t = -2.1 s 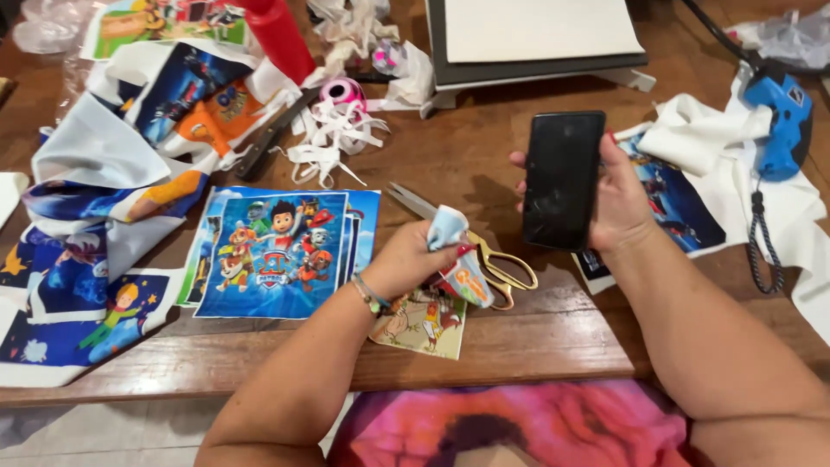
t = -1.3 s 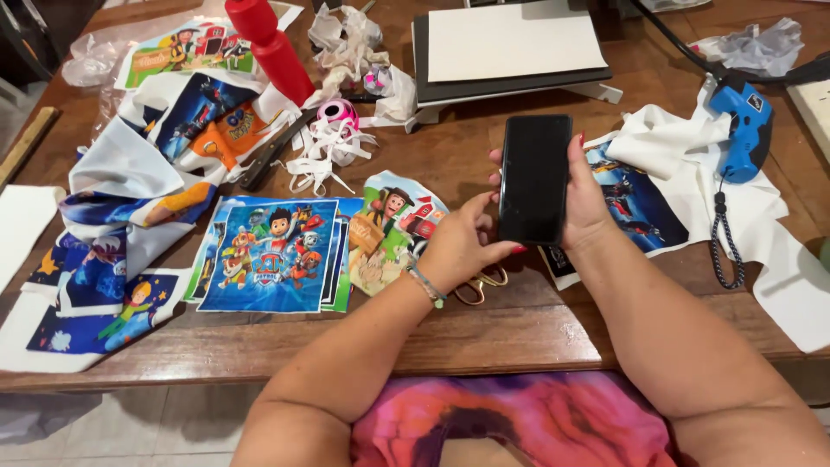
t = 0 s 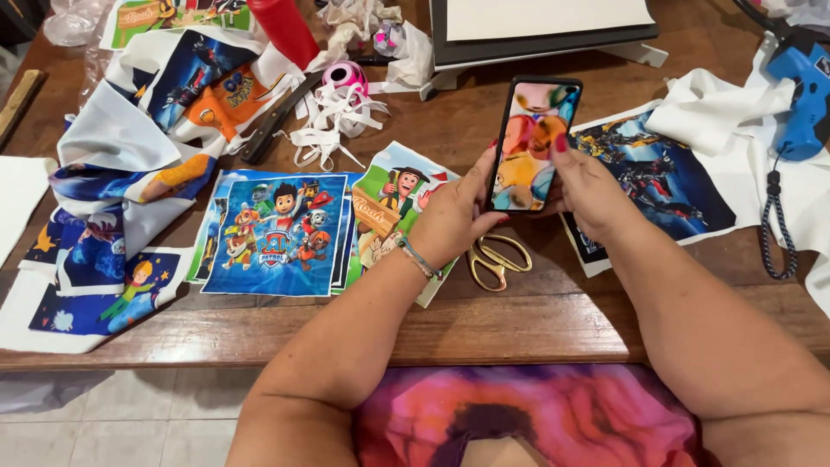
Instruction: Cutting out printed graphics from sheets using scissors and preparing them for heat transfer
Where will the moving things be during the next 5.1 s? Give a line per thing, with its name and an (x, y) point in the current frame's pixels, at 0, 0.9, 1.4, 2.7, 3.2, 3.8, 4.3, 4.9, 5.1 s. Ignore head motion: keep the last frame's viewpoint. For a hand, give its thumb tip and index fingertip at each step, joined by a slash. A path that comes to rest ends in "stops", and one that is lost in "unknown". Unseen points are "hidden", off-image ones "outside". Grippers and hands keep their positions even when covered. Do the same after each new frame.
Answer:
black smartphone: (534, 145) (529, 142) (528, 140) (500, 163) (503, 162) (498, 169) (495, 171) (500, 171) (503, 179)
left hand: (502, 218)/(492, 148) (504, 216)/(489, 144) (494, 215)/(491, 144) (483, 169)/(476, 116) (485, 178)/(477, 120) (474, 152)/(482, 135) (467, 147)/(480, 154) (466, 148)/(474, 169) (468, 152)/(474, 178)
right hand: (552, 128)/(526, 150) (524, 179)/(524, 163) (571, 133)/(511, 146) (505, 235)/(503, 167) (514, 223)/(506, 177) (510, 234)/(500, 180) (510, 236)/(499, 183) (515, 207)/(503, 184) (517, 221)/(506, 191)

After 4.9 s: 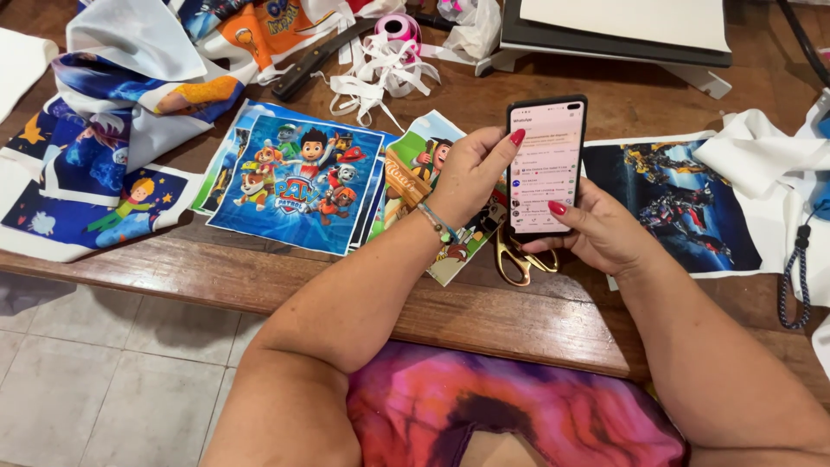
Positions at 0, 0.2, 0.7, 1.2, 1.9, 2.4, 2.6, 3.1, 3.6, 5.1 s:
black smartphone: (546, 166) (546, 174) (552, 165) (560, 150) (566, 152) (561, 151) (560, 151) (563, 152) (561, 153) (571, 148)
left hand: (520, 134)/(520, 158) (518, 139)/(516, 167) (527, 139)/(533, 151) (537, 177)/(549, 127) (538, 188)/(554, 130) (529, 179)/(547, 132) (528, 180)/(548, 138) (536, 186)/(556, 135) (559, 170)/(548, 99) (631, 337)/(594, 309)
right hand: (552, 206)/(543, 180) (550, 220)/(544, 188) (574, 194)/(560, 176) (580, 179)/(565, 165) (562, 193)/(564, 169) (564, 207)/(560, 169) (566, 197)/(560, 168) (573, 188)/(566, 170) (560, 191)/(559, 168) (569, 194)/(571, 164)

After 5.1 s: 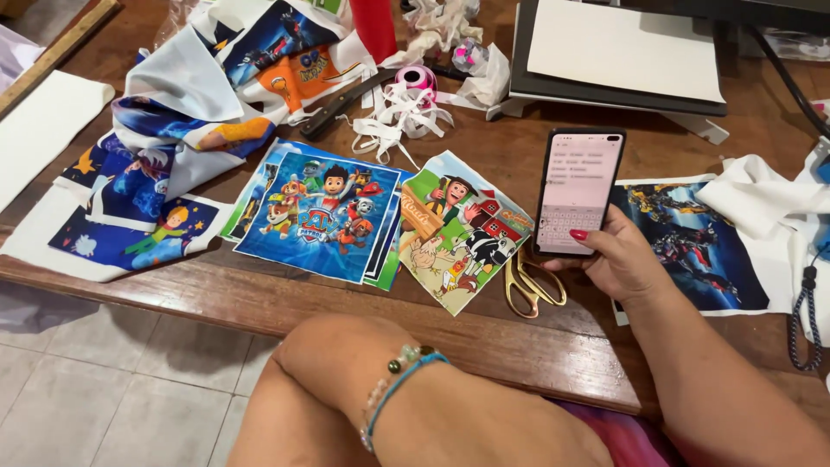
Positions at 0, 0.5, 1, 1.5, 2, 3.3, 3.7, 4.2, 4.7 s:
black smartphone: (577, 192) (574, 197) (572, 202) (573, 202) (572, 201) (562, 203) stops
left hand: (634, 372)/(599, 345) (567, 158)/(580, 97) (563, 163)/(570, 135) (561, 168)/(571, 137) (567, 170)/(570, 137) (568, 155)/(566, 135) (571, 158)/(568, 140) (569, 157)/(568, 137) (565, 157)/(567, 136)
right hand: (576, 235)/(577, 206) (574, 239)/(568, 207) (569, 243)/(566, 213) (569, 244)/(564, 213) (569, 245)/(564, 212) (602, 211)/(552, 212) (613, 212)/(553, 216) (609, 215)/(553, 213) (606, 215)/(554, 210)

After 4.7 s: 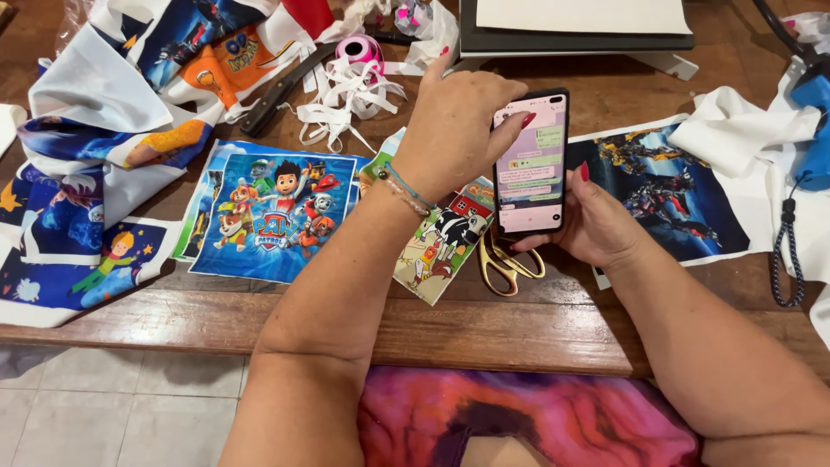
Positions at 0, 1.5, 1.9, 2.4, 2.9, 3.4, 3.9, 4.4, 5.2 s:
black smartphone: (530, 163) (525, 170) (529, 166) (541, 155) (531, 84) (521, 87) stops
left hand: (525, 116)/(525, 92) (525, 127)/(527, 92) (516, 125)/(518, 80) (528, 174)/(475, 187) (557, 427)/(537, 413) (540, 409)/(539, 408) (533, 402)/(533, 395) (530, 398)/(533, 394) (534, 404)/(542, 403)
right hand: (576, 172)/(523, 172) (560, 176)/(528, 182) (560, 167)/(540, 179) (570, 158)/(554, 160) (552, 80)/(537, 94) (545, 84)/(534, 100) (543, 94)/(551, 82) (545, 135)/(554, 124) (550, 133)/(554, 132)

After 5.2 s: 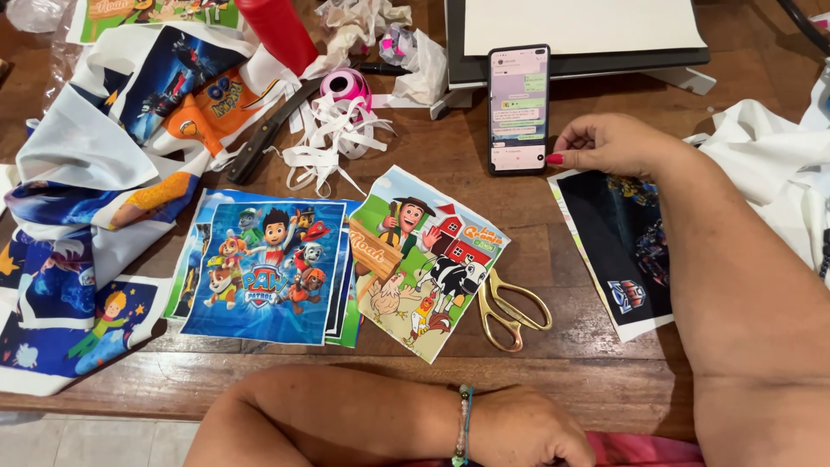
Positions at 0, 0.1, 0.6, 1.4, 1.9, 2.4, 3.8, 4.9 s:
right hand: (555, 160)/(559, 157) (557, 162)/(563, 158) (555, 180)/(562, 163) (532, 185)/(553, 165) (537, 181)/(556, 161) (535, 160)/(543, 155) (538, 157)/(552, 155) (540, 152)/(551, 153)

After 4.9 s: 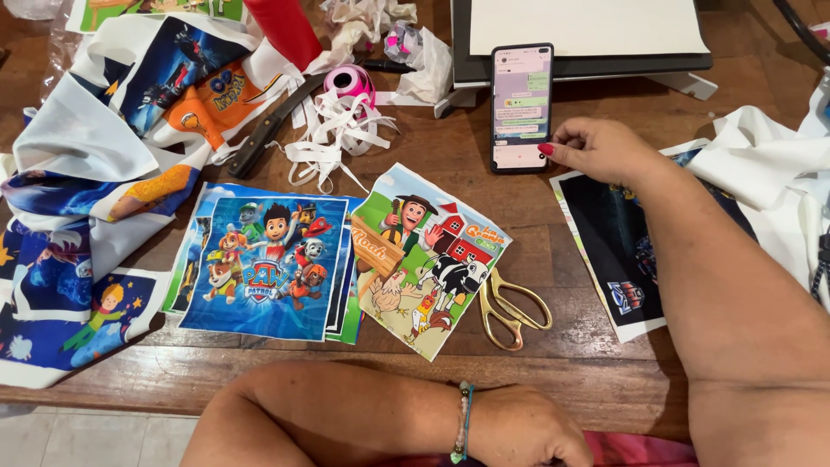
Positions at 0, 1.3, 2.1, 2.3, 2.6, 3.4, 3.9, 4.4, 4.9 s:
farm cartoon printed fabric: (427, 259) (436, 250) (475, 305) (493, 336) (484, 311) (418, 250) (418, 267) (408, 259) (410, 247)
gold-handled scissors: (493, 292) (493, 292) (493, 292) (493, 292) (493, 292) (493, 270) (518, 261) (540, 263) (515, 284)
left hand: outside (413, 174)/(381, 170) (508, 252)/(508, 233) (535, 314)/(513, 288) (515, 276)/(520, 258) (441, 217)/(447, 192) (446, 233)/(440, 222) (410, 208)/(417, 189) (387, 189)/(394, 174)
right hand: (545, 151)/(556, 152) (515, 258)/(505, 239) (512, 262)/(516, 262) (498, 272)/(505, 268) (519, 277)/(524, 226) (555, 302)/(546, 274) (571, 299)/(556, 259) (581, 300)/(544, 266) (575, 320)/(514, 276)

